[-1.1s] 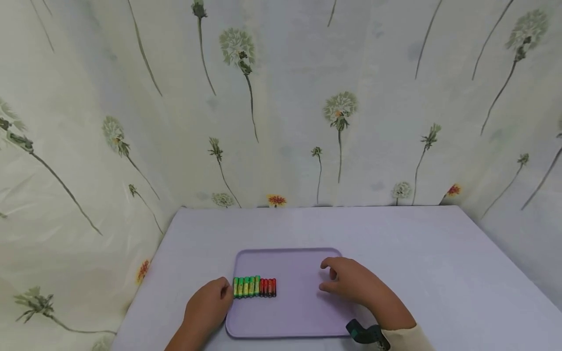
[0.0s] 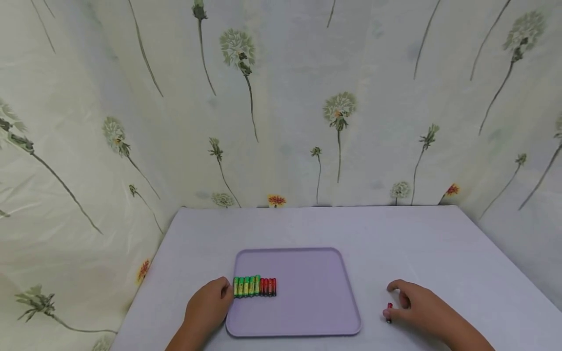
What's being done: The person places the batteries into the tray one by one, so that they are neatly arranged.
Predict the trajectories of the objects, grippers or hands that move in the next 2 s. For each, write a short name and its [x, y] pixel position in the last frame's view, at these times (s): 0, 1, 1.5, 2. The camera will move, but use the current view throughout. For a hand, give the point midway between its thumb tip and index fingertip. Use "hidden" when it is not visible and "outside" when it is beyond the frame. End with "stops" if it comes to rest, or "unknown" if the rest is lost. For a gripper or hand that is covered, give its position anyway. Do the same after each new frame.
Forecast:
red battery: [389, 312] [389, 309] [381, 299] hidden

